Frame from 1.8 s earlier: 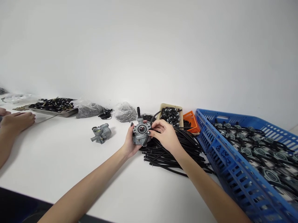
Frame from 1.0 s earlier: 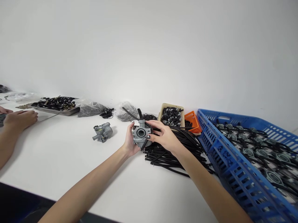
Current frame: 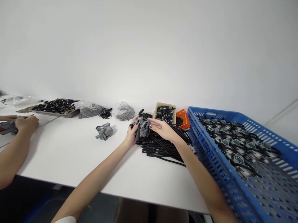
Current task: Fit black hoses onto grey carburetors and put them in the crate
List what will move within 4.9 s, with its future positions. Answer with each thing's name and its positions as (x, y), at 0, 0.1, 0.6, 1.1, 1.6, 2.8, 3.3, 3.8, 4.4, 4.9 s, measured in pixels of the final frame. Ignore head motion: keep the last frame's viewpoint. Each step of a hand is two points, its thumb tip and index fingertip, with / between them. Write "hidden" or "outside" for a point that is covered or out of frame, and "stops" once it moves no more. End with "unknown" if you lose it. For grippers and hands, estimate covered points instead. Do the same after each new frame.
grey carburetor: (142, 128) (144, 125) (152, 99) (148, 97) (153, 101) (161, 102) (159, 104) (170, 121) (164, 106) (214, 138)
long black hose: (140, 130) (141, 130) (165, 110) (159, 109) (160, 118) (165, 111) (160, 111) (166, 127) (162, 105) (217, 141)
left hand: (140, 122)/(139, 116) (140, 121)/(138, 114) (160, 97)/(147, 80) (149, 97)/(139, 89) (153, 98)/(145, 91) (163, 97)/(156, 90) (159, 95)/(159, 91) (171, 106)/(174, 111) (157, 92)/(161, 94) (161, 99)/(169, 88)
right hand: (148, 127)/(147, 120) (150, 124)/(149, 118) (169, 117)/(166, 113) (174, 110)/(165, 110) (176, 123)/(167, 122) (167, 113)/(175, 94) (164, 112)/(174, 99) (185, 101)/(179, 96) (166, 121)/(177, 89) (198, 151)/(237, 129)

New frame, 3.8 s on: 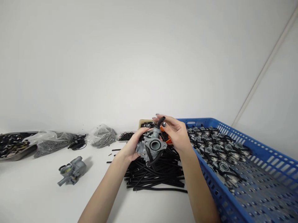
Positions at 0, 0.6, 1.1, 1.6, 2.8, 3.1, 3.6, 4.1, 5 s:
grey carburetor: (152, 145) (143, 129) (194, 166) (280, 169) hidden hidden hidden hidden hidden
long black hose: (149, 152) (141, 128) (198, 170) (288, 174) hidden hidden hidden hidden hidden
metal cap with black rubber elbow: hidden hidden hidden hidden hidden hidden (155, 125) (163, 123) hidden
left hand: (151, 127)/(155, 131) (132, 117)/(139, 117) (129, 134)/(143, 112) (147, 132)/(149, 120) (114, 122)/(119, 119) (80, 118)/(91, 116) (107, 121)/(112, 118) (146, 143)/(148, 136) (70, 182)/(68, 188)
right hand: (161, 123)/(156, 116) (145, 150)/(152, 111) (183, 187)/(212, 152) (283, 181)/(276, 157) (160, 136)/(157, 135) (145, 134)/(147, 131) (152, 125)/(152, 126) (161, 120)/(164, 122) unknown

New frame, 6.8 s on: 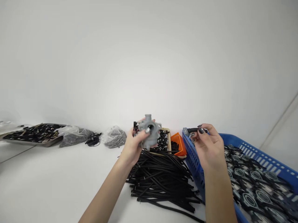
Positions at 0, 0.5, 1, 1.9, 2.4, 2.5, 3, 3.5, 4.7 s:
grey carburetor: (148, 132) (157, 146) (155, 149) (157, 151) stops
metal cap with black rubber elbow: (193, 131) (180, 135) (177, 134) (176, 134) (178, 135) (177, 135) (179, 136) (175, 132) (178, 133)
left hand: (150, 130)/(150, 119) (165, 162)/(166, 134) (163, 165)/(166, 134) (164, 164)/(167, 135) (164, 164)/(166, 136) (164, 164)/(166, 137) (165, 163)/(165, 136) (167, 160)/(166, 135) (166, 159)/(166, 136)
right hand: (198, 129)/(199, 128) (175, 135)/(175, 132) (175, 133)/(168, 136) (174, 134)/(169, 135) (174, 135)/(168, 135) (174, 135)/(169, 135) (171, 134)/(170, 137) (179, 136)/(168, 135) (174, 140)/(170, 136)

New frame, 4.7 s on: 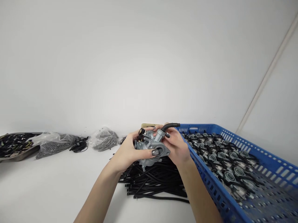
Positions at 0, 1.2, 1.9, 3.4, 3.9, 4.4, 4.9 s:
grey carburetor: (151, 147) (153, 149) (153, 151) (87, 124) (92, 125) (98, 122) (124, 125)
metal cap with black rubber elbow: (168, 127) (165, 128) (168, 130) (63, 113) (72, 112) (78, 103) (114, 102)
long black hose: hidden hidden hidden hidden (153, 148) (201, 131) (192, 133)
left hand: (158, 153)/(157, 131) (159, 154)/(159, 134) (159, 156)/(160, 135) (65, 120)/(78, 116) (70, 119)/(87, 117) (79, 115)/(97, 112) (122, 120)/(116, 112)
right hand: (165, 134)/(161, 130) (164, 134)/(156, 131) (167, 130)/(164, 131) (148, 145)/(146, 144) (149, 141)/(146, 141) (198, 119)/(196, 109) (165, 126)/(159, 128)

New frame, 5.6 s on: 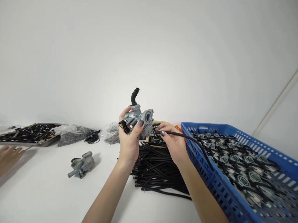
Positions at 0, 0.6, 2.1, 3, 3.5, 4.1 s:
grey carburetor: (139, 122) (137, 124) (147, 125) (155, 134) (156, 140) (145, 124)
metal cap with black rubber elbow: (134, 98) (132, 100) (144, 105) (157, 110) (162, 115) (147, 106)
long black hose: (191, 138) (186, 153) (156, 114) (150, 109) (134, 122) (160, 130)
left hand: (142, 120)/(131, 108) (144, 122)/(129, 112) (153, 123)/(142, 117) (143, 116)/(157, 120) (146, 116)/(160, 126) (149, 119)/(141, 113)
right hand: (160, 132)/(160, 134) (157, 134)/(162, 140) (164, 130)/(160, 125) (165, 140)/(169, 111) (166, 146)/(168, 110) (168, 131)/(164, 132)

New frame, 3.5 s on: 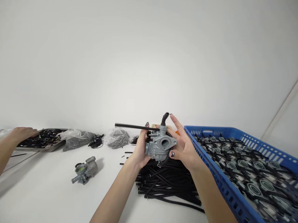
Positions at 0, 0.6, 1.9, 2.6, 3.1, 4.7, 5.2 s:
grey carburetor: (159, 144) (148, 129) (151, 131) (157, 133) (157, 141) outside (288, 183)
metal cap with black rubber elbow: (164, 120) (150, 111) (153, 111) (160, 114) (162, 120) outside hidden
long black hose: (137, 127) (163, 134) (161, 131) (161, 136) (154, 147) outside hidden
left hand: (149, 121)/(163, 130) (152, 123)/(144, 117) (155, 125)/(146, 118) (158, 127)/(153, 121) (152, 125)/(160, 129) (155, 131)/(159, 125) (174, 147)/(171, 135)
right hand: (170, 150)/(171, 115) (171, 135)/(167, 136) (166, 137)/(165, 139) (162, 136)/(161, 122) (176, 130)/(171, 123) outside outside/(281, 175)

